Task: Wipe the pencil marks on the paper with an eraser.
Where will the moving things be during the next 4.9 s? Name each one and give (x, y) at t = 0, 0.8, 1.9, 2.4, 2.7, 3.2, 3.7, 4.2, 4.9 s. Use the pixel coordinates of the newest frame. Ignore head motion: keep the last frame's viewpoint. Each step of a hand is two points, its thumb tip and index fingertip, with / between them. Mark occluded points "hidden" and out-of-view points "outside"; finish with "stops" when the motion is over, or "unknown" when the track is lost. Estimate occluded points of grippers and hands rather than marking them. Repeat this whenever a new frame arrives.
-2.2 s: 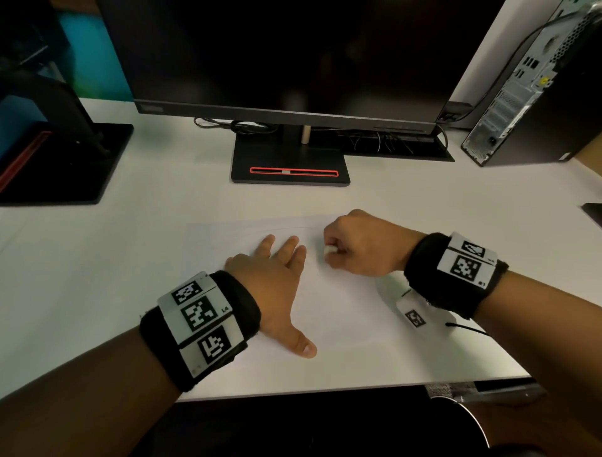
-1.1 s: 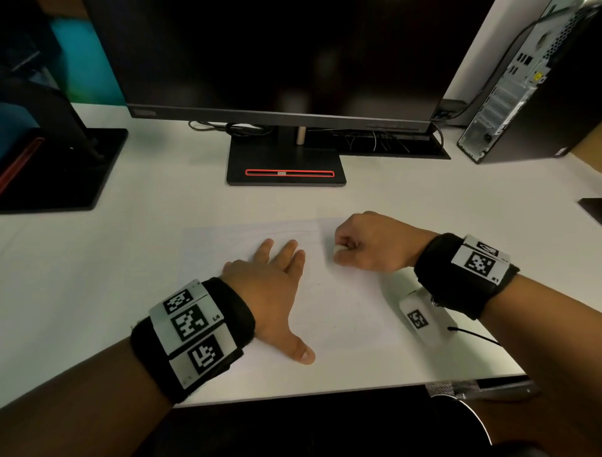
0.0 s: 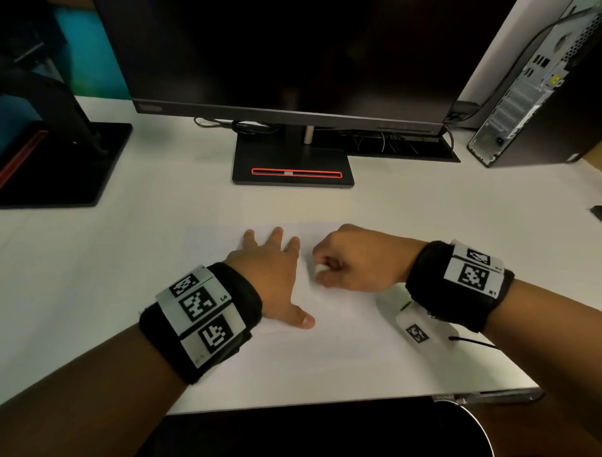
small white eraser: (321, 269) (323, 242) (331, 229) (319, 233) (314, 241) (316, 224) (311, 231) (303, 246) (306, 268)
right hand: (320, 272)/(340, 272) (319, 246)/(343, 245) (329, 233)/(348, 234) (316, 237)/(339, 237) (312, 245)/(336, 245) (308, 229)/(332, 233) (305, 235)/(329, 237) (301, 249)/(321, 253) (306, 271)/(327, 272)

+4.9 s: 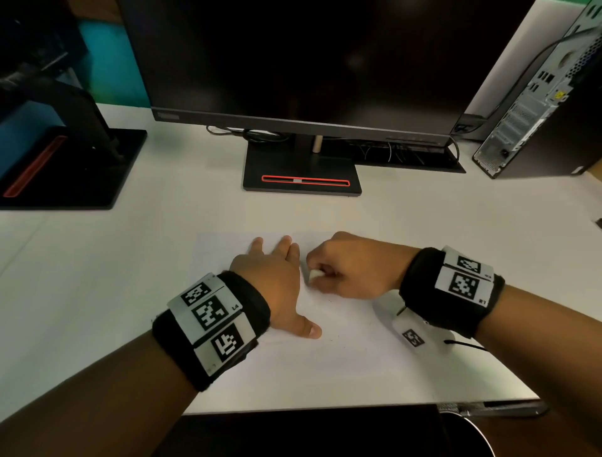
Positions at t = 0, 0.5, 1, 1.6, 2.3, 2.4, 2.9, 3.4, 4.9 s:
small white eraser: (315, 274) (323, 261) (318, 285) (318, 304) (328, 296) (323, 287) (323, 300) (355, 259) (359, 280)
left hand: (320, 333)/(296, 245) (319, 333)/(296, 244) (320, 333)/(296, 245) (297, 366)/(294, 259) (297, 367)/(293, 260) (297, 367)/(293, 260) (299, 366)/(293, 261) (300, 368)/(293, 257) (296, 382)/(292, 260)
right hand: (315, 277)/(335, 278) (321, 262)/(341, 265) (317, 290)/(333, 291) (318, 305)/(338, 304) (329, 297)/(346, 297) (322, 289)/(341, 290) (322, 301)/(340, 302) (350, 265)/(368, 277) (353, 280)/(350, 282)

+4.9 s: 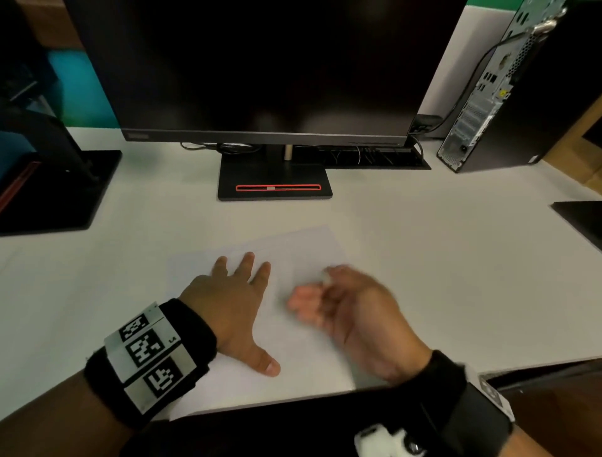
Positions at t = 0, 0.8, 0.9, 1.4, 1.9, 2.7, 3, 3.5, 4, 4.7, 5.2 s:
small white eraser: (326, 276) (356, 238) (375, 229) (369, 216) (352, 211) (311, 237) (313, 234) (296, 250) (295, 239) (278, 253) (283, 240)
left hand: (274, 377)/(267, 264) (269, 392)/(251, 270) (269, 391)/(251, 269) (270, 390)/(248, 269) (270, 390)/(248, 269) (284, 322)/(261, 256) stops
right hand: (321, 277)/(318, 278) (352, 237)/(346, 241) (372, 231)/(368, 233) (370, 216)/(366, 220) (350, 212)/(345, 214) (308, 242)/(325, 250) (309, 239)/(326, 250) (293, 253)/(311, 259) (290, 244)/(307, 249) (277, 255)/(293, 261) (278, 245)/(295, 249)

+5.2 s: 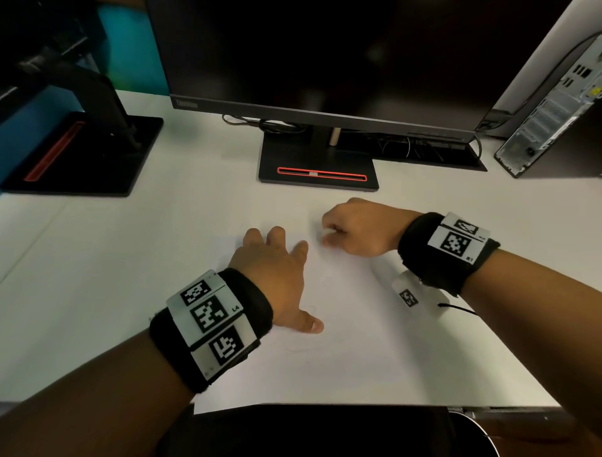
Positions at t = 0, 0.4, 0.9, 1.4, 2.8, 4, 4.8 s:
small white eraser: (327, 232) (325, 230) (317, 250) (324, 231) (323, 260) (334, 265) (323, 317)
left hand: (320, 323)/(300, 242) (320, 323)/(297, 241) (319, 324)/(286, 247) (320, 323)/(286, 243) (320, 323)/(287, 242) (309, 364)/(299, 252) (308, 365)/(305, 256)
right hand: (320, 236)/(340, 243) (318, 235)/(337, 241) (314, 252)/(334, 258) (317, 235)/(337, 242) (320, 264)/(334, 272) (330, 270)/(345, 276) (321, 320)/(332, 324)

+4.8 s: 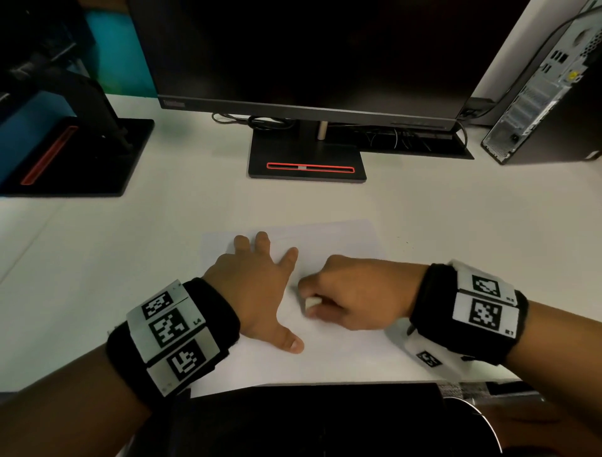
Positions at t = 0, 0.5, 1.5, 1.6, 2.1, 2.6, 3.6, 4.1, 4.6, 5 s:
small white eraser: (312, 302) (320, 282) (338, 295) (329, 310) (342, 305) (340, 297) (320, 322) (326, 310) (306, 325) (308, 330)
left hand: (299, 348)/(295, 246) (301, 354)/(294, 247) (302, 357)/(294, 248) (302, 357)/(294, 249) (309, 346)/(298, 246) (302, 354)/(313, 256) stops
right hand: (310, 305)/(322, 309) (316, 286)/(331, 289) (333, 299)/(348, 302) (325, 312)/(341, 315) (338, 308)/(352, 311) (336, 301)/(350, 307) (315, 325)/(329, 328) (321, 316)/(330, 318) (302, 327)/(306, 330) (301, 332)/(311, 335)

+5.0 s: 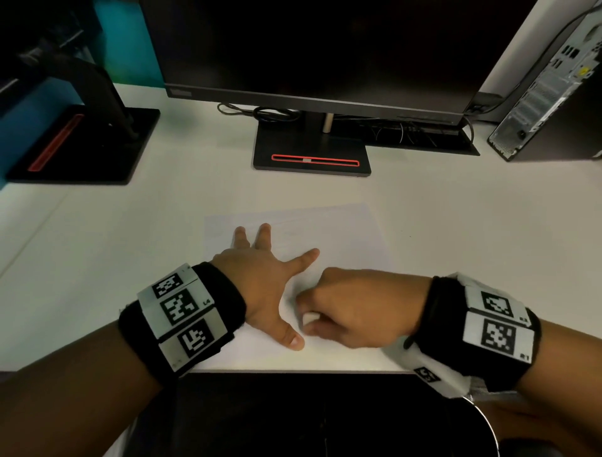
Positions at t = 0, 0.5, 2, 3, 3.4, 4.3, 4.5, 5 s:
small white eraser: (310, 318) (310, 294) (307, 296) (300, 277) (304, 262) (309, 256) (310, 260) (308, 238)
left hand: (302, 348)/(317, 248) (302, 349)/(316, 249) (289, 351)/(284, 236) (289, 353)/(283, 237) (288, 351)/(279, 236) (287, 309)/(281, 242) (287, 308)/(275, 230) (287, 307)/(274, 228)
right hand: (303, 320)/(313, 323) (304, 299)/(313, 303) (301, 300)/(315, 304) (293, 283)/(308, 284) (298, 268)/(313, 271) (304, 262)/(322, 269) (305, 264)/(318, 269) (304, 243)/(321, 247)

